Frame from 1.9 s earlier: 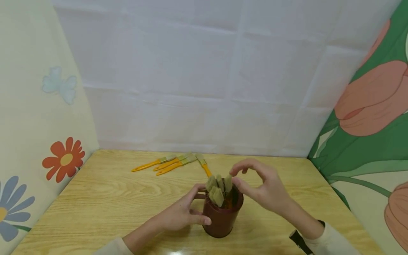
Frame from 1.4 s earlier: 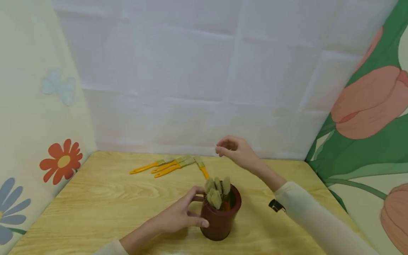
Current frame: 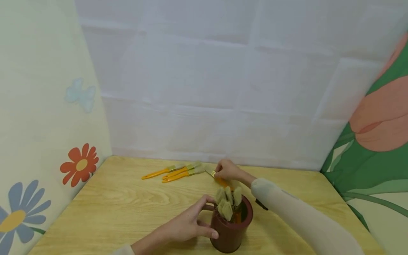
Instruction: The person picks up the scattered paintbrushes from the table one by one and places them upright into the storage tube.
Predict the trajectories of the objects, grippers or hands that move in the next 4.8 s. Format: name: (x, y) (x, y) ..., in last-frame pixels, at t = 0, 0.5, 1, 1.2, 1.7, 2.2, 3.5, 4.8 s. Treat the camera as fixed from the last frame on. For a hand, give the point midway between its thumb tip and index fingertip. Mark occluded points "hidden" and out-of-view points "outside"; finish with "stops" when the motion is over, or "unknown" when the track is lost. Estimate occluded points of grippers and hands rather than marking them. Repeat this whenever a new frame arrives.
orange-handled paintbrush: (215, 176) (232, 167) (266, 167) (258, 182) (242, 205) (239, 204) hidden hidden
left hand: (210, 217) (210, 215) (210, 216) (209, 216) (210, 216) (212, 212) (214, 201) (205, 189)
right hand: (210, 176) (223, 164) (259, 165) (256, 179) (240, 204) (235, 206) (216, 160) (244, 188)

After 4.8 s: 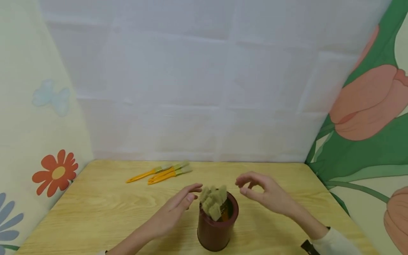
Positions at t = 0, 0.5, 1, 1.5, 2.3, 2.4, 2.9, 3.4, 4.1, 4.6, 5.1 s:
orange-handled paintbrush: (149, 173) (149, 173) (149, 173) (156, 168) (154, 170) (153, 168) (177, 162) (216, 166) (229, 190) (229, 199) hidden
left hand: (191, 189) (186, 186) (170, 174) (152, 166) (148, 169) (149, 167) (169, 158) (199, 163) (214, 185) (216, 186) (207, 174)
right hand: (230, 185) (221, 200) stops

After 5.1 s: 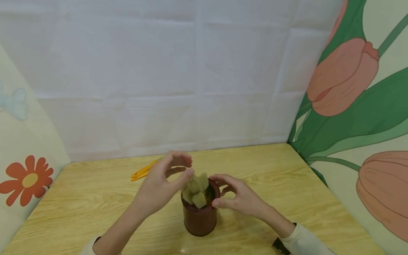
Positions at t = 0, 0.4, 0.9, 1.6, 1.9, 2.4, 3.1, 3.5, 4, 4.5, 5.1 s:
orange-handled paintbrush: (143, 174) (143, 174) (143, 174) (156, 167) (155, 167) (155, 169) (160, 158) (170, 147) (192, 155) (201, 162) (206, 182)
left hand: (184, 165) (143, 148) (139, 164) (145, 170) (145, 172) (144, 174) (150, 164) (164, 157) (189, 163) (199, 173) (198, 181)

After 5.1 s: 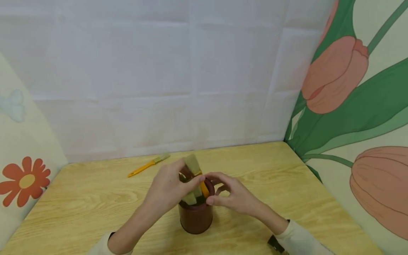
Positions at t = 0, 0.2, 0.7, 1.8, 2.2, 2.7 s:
left hand: (192, 179) (192, 178) (192, 168) (150, 157) (148, 162) (150, 162)

